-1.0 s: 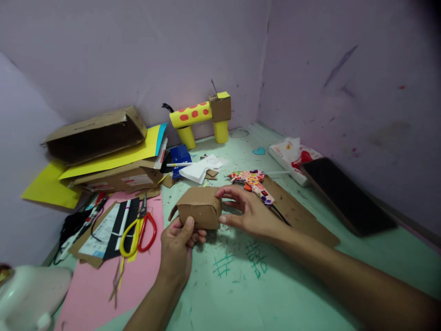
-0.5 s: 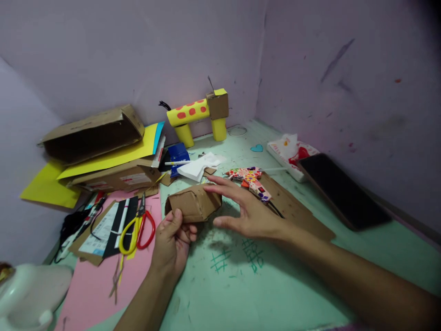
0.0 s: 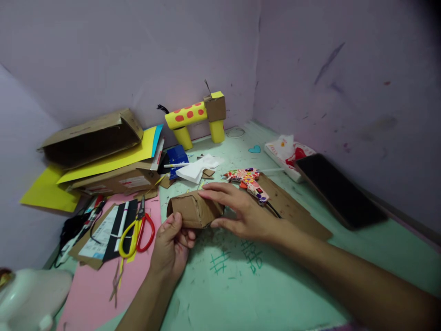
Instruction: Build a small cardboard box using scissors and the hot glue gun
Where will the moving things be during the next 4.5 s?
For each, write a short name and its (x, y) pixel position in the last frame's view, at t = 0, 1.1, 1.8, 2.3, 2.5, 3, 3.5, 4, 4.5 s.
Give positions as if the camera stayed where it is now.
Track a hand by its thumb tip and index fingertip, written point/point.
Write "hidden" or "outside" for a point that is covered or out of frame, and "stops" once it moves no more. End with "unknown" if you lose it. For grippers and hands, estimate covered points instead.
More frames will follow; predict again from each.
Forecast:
small brown cardboard box: (196, 210) (187, 212) (183, 214) (198, 214) (202, 207) (191, 217) (184, 214) (182, 212) (180, 213)
floral patterned hot glue gun: (246, 178) (246, 178) (246, 178) (246, 178) (246, 178) (246, 178) (244, 179) (246, 179) (253, 160)
left hand: (189, 214)/(187, 214) (185, 215)/(187, 219) (188, 232)/(178, 214) (181, 220)/(183, 218) (183, 223)/(178, 221) (188, 234)/(171, 201) (186, 229)/(171, 203) (184, 221)/(169, 202) (181, 222)/(168, 202)
right hand: (209, 225)/(197, 196) (211, 218)/(203, 202) (203, 234)/(202, 205) (212, 229)/(203, 193) (215, 223)/(207, 191) (199, 240)/(176, 191) (252, 192)/(252, 183) (252, 184)/(263, 193) (243, 180)/(242, 186)

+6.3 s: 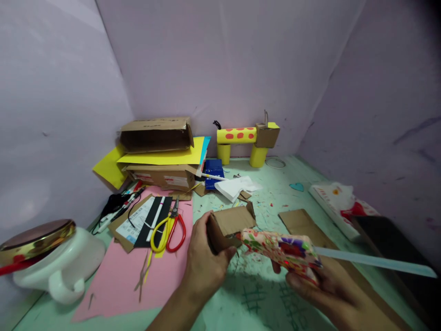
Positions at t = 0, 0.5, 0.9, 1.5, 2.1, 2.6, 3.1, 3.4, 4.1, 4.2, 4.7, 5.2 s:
floral patterned hot glue gun: (283, 248) (290, 245) (295, 239) (296, 236) (297, 234) (294, 240) (296, 226) (290, 206) hidden hidden hidden (296, 212)
left hand: (235, 245)/(214, 212) (232, 244)/(211, 212) (230, 242)/(209, 213) (233, 242)/(210, 213) (232, 241)/(211, 214) (232, 242)/(210, 213) (231, 240)/(210, 213) (232, 240)/(211, 212) (236, 245)/(220, 214) (236, 245)/(220, 214) (234, 247)/(219, 215) (237, 244)/(223, 216)
right hand: (285, 270)/(273, 268) (291, 268)/(278, 256) (296, 257)/(283, 244) (296, 253)/(280, 238) (295, 251)/(284, 240) (291, 256)/(272, 243) (298, 240)/(295, 249) (292, 214)/(290, 221) (235, 208)/(224, 205) (231, 209)/(221, 204) (230, 222)/(221, 216) (242, 237)/(226, 224)

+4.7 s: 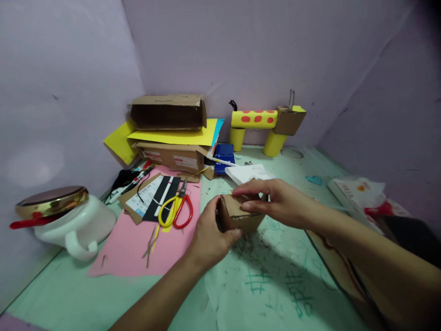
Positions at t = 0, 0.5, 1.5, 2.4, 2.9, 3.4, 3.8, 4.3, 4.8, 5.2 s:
small brown cardboard box: (240, 214) (241, 213) (246, 210) (250, 211) (250, 212) (248, 210) (247, 213) (245, 212) stops
left hand: (242, 230)/(229, 198) (246, 227)/(233, 199) (240, 226)/(251, 205) (245, 227)/(255, 208) (246, 229)/(255, 212) (250, 231)/(259, 208) (234, 221)/(237, 203) (232, 221)/(237, 210) stops
right hand: (241, 205)/(231, 198) (252, 221)/(236, 207) (264, 217)/(250, 187) (263, 221)/(267, 209) (265, 220)/(268, 211) (264, 219)/(259, 214) (265, 219)/(259, 217) stops

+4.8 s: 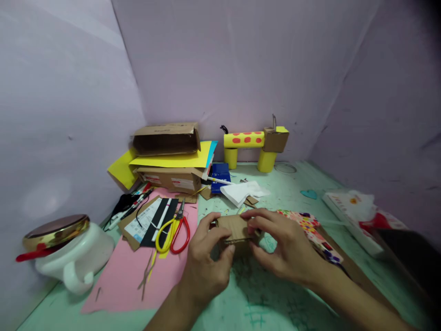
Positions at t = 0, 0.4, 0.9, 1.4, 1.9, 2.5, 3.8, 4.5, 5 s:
small brown cardboard box: (235, 234) (235, 233) (237, 234) (239, 232) (238, 232) (224, 227) (225, 227) (223, 226) (218, 223)
white tissue sheet: (241, 191) (241, 191) (241, 191) (241, 191) (241, 191) (241, 191) (252, 202) (259, 218) (261, 241)
left hand: (225, 245)/(231, 235) (226, 247)/(231, 234) (228, 245)/(226, 219) (236, 252)/(223, 211) (237, 247)/(221, 211) (226, 234)/(213, 209) (227, 235)/(213, 210) (225, 235)/(211, 210) (222, 231)/(208, 208)
right hand: (256, 242)/(252, 239) (255, 243)/(252, 240) (248, 246)/(231, 208) (250, 244)/(236, 232) (262, 231)/(251, 216) (303, 203)/(302, 202) (280, 214)/(276, 217) (279, 209)/(271, 216) (270, 204)/(272, 216)

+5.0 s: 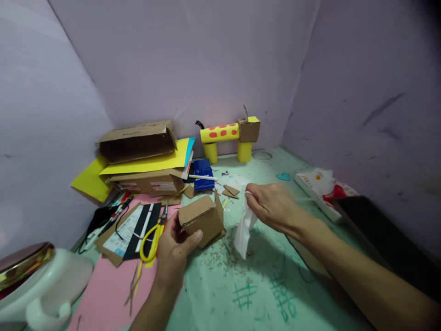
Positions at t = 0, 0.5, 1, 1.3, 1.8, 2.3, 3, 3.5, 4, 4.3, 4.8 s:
small brown cardboard box: (201, 222) (200, 221) (206, 224) (214, 229) (218, 229) stops
floral patterned hot glue gun: (274, 204) (274, 204) (274, 204) (274, 204) (274, 204) (274, 204) (274, 204) (277, 206) (276, 194) (282, 207) (275, 230)
white tissue sheet: (245, 230) (233, 196) (231, 169) stops
left hand: (203, 230)/(189, 209) (202, 228)/(187, 207) (208, 236)/(194, 208) (217, 247)/(196, 211) (219, 242)/(213, 213) (216, 242)/(218, 221) (216, 238)/(218, 219) (220, 240)/(218, 217) (221, 240)/(218, 217) stops
right hand: (247, 194)/(250, 205) (246, 197)/(231, 182) (227, 226)/(222, 180) (232, 240)/(226, 197) (234, 244)/(230, 199) (235, 241)/(229, 199) (231, 238)/(229, 197) (288, 224)/(307, 232) (297, 223)/(294, 212) (293, 235)/(280, 223) (282, 255)/(272, 245)

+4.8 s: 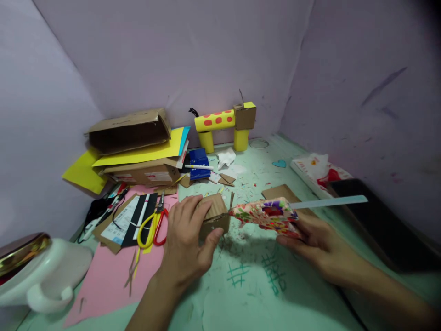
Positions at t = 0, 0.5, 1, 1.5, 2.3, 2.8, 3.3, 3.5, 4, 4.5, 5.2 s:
floral patterned hot glue gun: (268, 214) (268, 216) (268, 217) (267, 217) (261, 186) stops
right hand: (273, 236)/(264, 227) (275, 235)/(265, 228) (274, 234)/(266, 228) (272, 237)/(271, 233) (261, 199)/(261, 188) (224, 223)/(223, 188) (222, 223)/(223, 187) (221, 222)/(223, 187) (221, 221)/(222, 187) (227, 217)/(219, 194) (226, 218)/(215, 213)

